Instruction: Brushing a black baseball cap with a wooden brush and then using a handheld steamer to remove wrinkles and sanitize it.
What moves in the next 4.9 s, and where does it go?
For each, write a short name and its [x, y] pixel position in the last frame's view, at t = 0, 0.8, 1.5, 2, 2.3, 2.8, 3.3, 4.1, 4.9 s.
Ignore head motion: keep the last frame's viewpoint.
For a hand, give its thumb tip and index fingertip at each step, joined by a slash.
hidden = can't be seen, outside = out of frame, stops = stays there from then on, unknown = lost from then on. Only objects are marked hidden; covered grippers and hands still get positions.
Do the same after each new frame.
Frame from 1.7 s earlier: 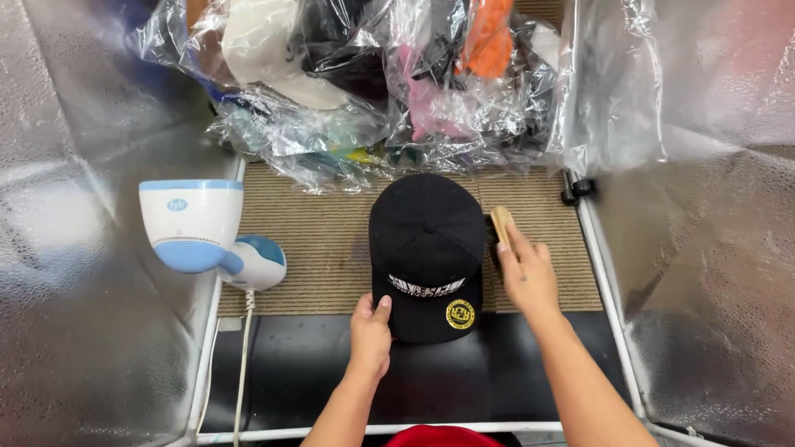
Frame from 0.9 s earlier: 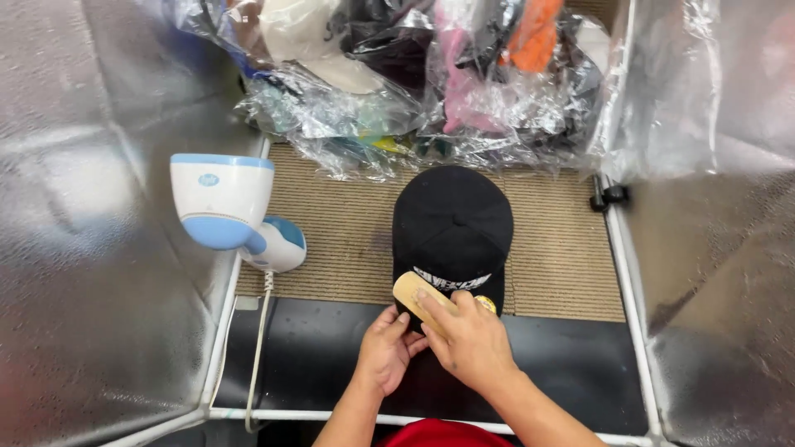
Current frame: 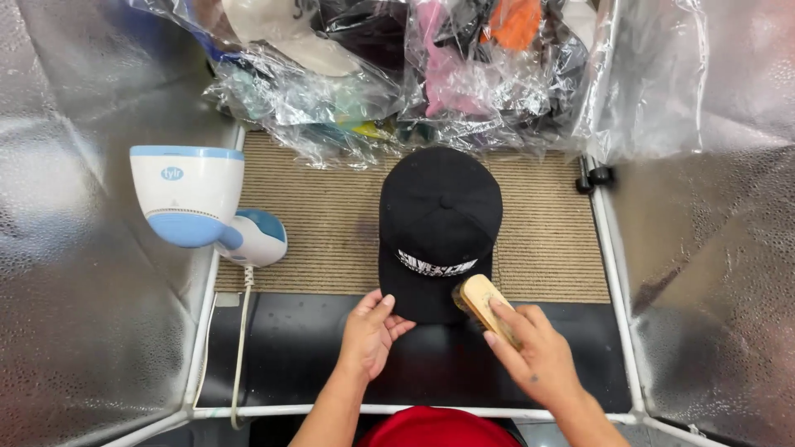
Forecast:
wooden brush: [487, 309] [397, 296] [411, 283] [511, 287] [465, 302] [525, 261] [470, 311] [464, 296] [511, 222]
left hand: [391, 298]/[386, 295] [385, 303]/[387, 303] [405, 307]/[401, 322] [405, 299]/[401, 308] [406, 302]/[403, 309] [410, 306]/[410, 310] [412, 308]/[407, 316] [415, 312]/[417, 313] [414, 311]/[415, 314]
right hand: [492, 338]/[495, 305] [398, 328]/[394, 295] [411, 316]/[411, 283] [513, 315]/[513, 284] [474, 333]/[471, 303] [525, 287]/[529, 263] [484, 336]/[484, 293] [494, 292]/[475, 277] [499, 249]/[522, 223]

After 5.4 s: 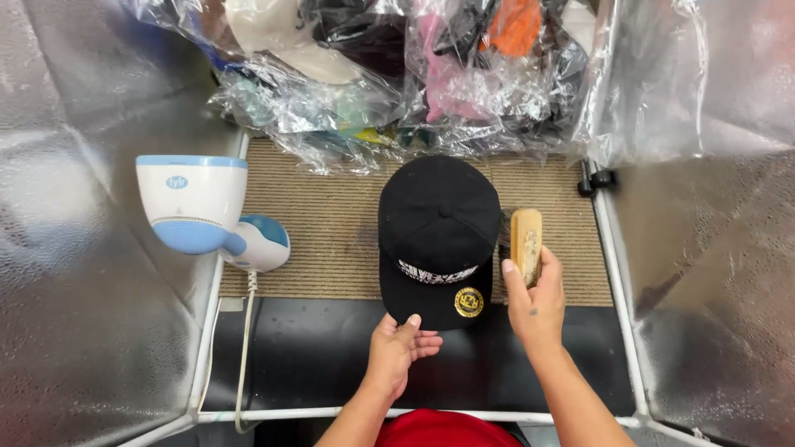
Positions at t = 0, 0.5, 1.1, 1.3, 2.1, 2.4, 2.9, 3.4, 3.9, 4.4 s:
wooden brush: [524, 246] [525, 246] [478, 267] [511, 222] [505, 226] [467, 241] [479, 195] [491, 232] [448, 189] [379, 176]
left hand: [417, 316]/[419, 317] [413, 315]/[410, 324] [413, 317]/[416, 315] [412, 317]/[415, 314] [413, 316]/[417, 316] [412, 317]/[416, 314] [413, 319]/[418, 319] [435, 307]/[408, 278] [438, 213]/[440, 191] [376, 180]/[366, 184]
right hand: [511, 266]/[534, 248] [509, 273]/[546, 244] [479, 305]/[499, 261] [508, 242]/[529, 225] [500, 253]/[528, 221] [472, 271]/[493, 231] [494, 208]/[502, 184] [503, 266]/[515, 218] [453, 261]/[481, 227] [447, 258]/[479, 228]

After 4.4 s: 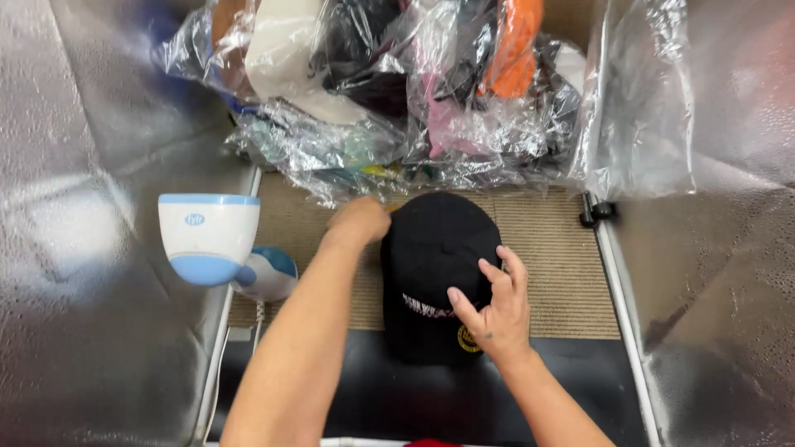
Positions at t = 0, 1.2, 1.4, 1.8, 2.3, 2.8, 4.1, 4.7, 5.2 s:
black baseball cap: [439, 276] [437, 272] [439, 275] [441, 273] [440, 277] [439, 273] [450, 281] [452, 279] [456, 279]
wooden brush: [388, 210] [463, 344] [419, 325] [432, 311] [363, 273] [485, 318] [582, 309] stops
white and blue handheld steamer: [226, 255] [226, 255] [226, 255] [226, 255] [226, 255] [226, 255] [226, 255] [230, 258] [316, 262]
left hand: [385, 215]/[375, 217] [441, 349]/[451, 336] [401, 328]/[428, 327] [433, 317]/[399, 330] [369, 280]/[358, 265] [473, 371]/[477, 337] [394, 293]/[380, 280] [258, 248]/[223, 244] [351, 263]/[316, 220]
right hand: [451, 292]/[483, 264] [435, 209]/[431, 194] [438, 209]/[433, 194] [438, 209]/[434, 193] [441, 204]/[434, 195] [465, 342]/[494, 284] [489, 244]/[498, 219] [499, 241]/[495, 223] [445, 276]/[493, 236]

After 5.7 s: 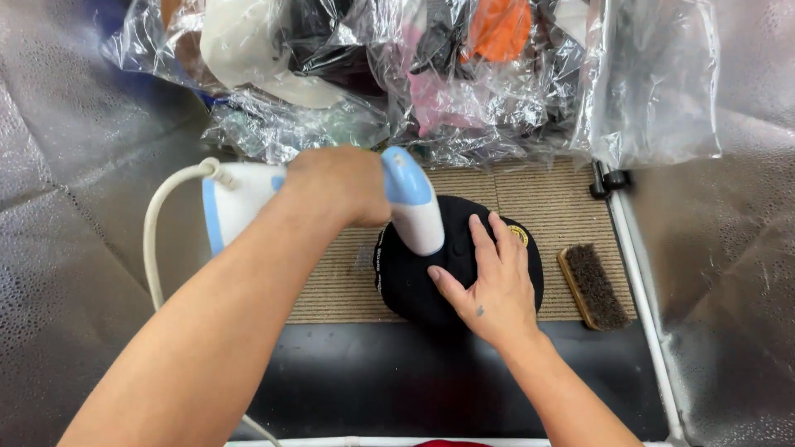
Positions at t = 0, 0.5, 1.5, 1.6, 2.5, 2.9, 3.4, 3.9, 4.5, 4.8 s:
white and blue handheld steamer: [325, 199] [362, 172] [383, 167] [386, 168] [321, 202] [290, 233] [317, 210] [364, 179] [337, 196] [367, 182]
left hand: [376, 205]/[360, 184] [404, 160]/[396, 154] [429, 147]/[424, 153] [429, 169]/[431, 165] [363, 192]/[357, 191] [337, 221]/[325, 218] [370, 202]/[357, 195] [410, 183]/[408, 165] [385, 186]/[373, 182] [412, 174]/[406, 173]
right hand: [432, 272]/[476, 219] [434, 274]/[478, 223] [435, 274]/[479, 240] [435, 273]/[481, 241] [441, 273]/[485, 245] [446, 271]/[485, 246] [448, 269]/[484, 243] [451, 267]/[486, 241] [450, 269]/[485, 243] [473, 256]/[485, 242]

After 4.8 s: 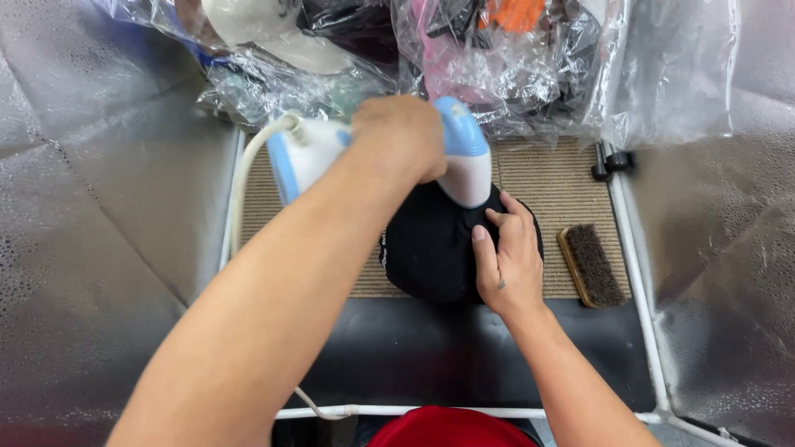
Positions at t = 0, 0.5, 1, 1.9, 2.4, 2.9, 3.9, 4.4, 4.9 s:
white and blue handheld steamer: [376, 149] [318, 272] [329, 258] [331, 325] [366, 354] [344, 323] [315, 258] [310, 236] [349, 333]
left hand: [421, 144]/[413, 144] [359, 256]/[342, 241] [372, 235]/[362, 228] [352, 328]/[327, 312] [386, 338]/[358, 321] [365, 306]/[357, 305] [341, 253]/[335, 239] [348, 228]/[336, 215] [369, 314]/[365, 312]
right hand: [478, 230]/[490, 216] [447, 192]/[452, 168] [449, 187]/[451, 166] [456, 184]/[460, 165] [437, 201]/[457, 160] [446, 180]/[448, 153] [432, 185]/[444, 161] [433, 187]/[444, 161] [439, 184]/[445, 160]

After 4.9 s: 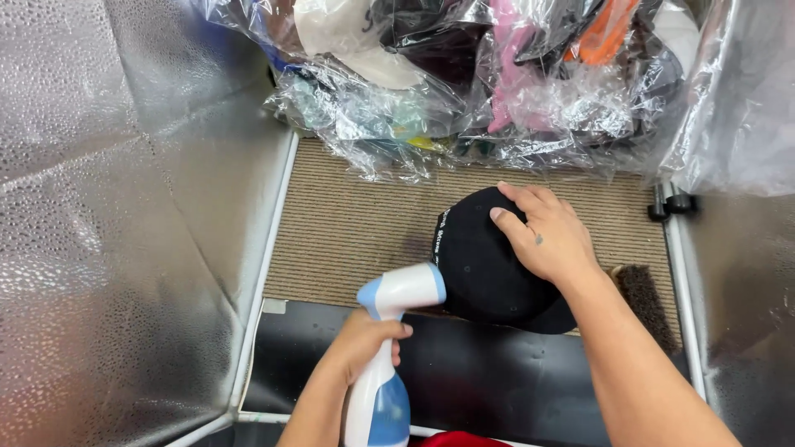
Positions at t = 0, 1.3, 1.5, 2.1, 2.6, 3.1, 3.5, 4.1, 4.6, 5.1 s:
black baseball cap: [502, 260] [502, 264] [500, 260] [504, 255] [510, 270] [512, 273] [511, 276] [512, 277] [513, 277] [506, 272]
white and blue handheld steamer: [385, 348] [424, 169] [384, 199] [394, 346] [419, 278] [376, 302] [399, 238] [388, 254] [381, 274] [399, 341]
left hand: [407, 331]/[402, 329] [468, 165]/[464, 154] [422, 188]/[413, 191] [409, 328]/[408, 304] [433, 261]/[420, 236] [410, 307]/[382, 280] [438, 211]/[422, 207] [429, 233]/[414, 235] [414, 265]/[387, 252] [427, 312]/[418, 315]
right hand: [498, 210]/[503, 185] [546, 198]/[523, 184] [540, 194]/[524, 185] [551, 187]/[521, 206] [575, 240]/[557, 263] [529, 186]/[525, 184] [522, 190]/[519, 179] [522, 189]/[518, 178] [524, 191]/[519, 180] [528, 192]/[521, 179]

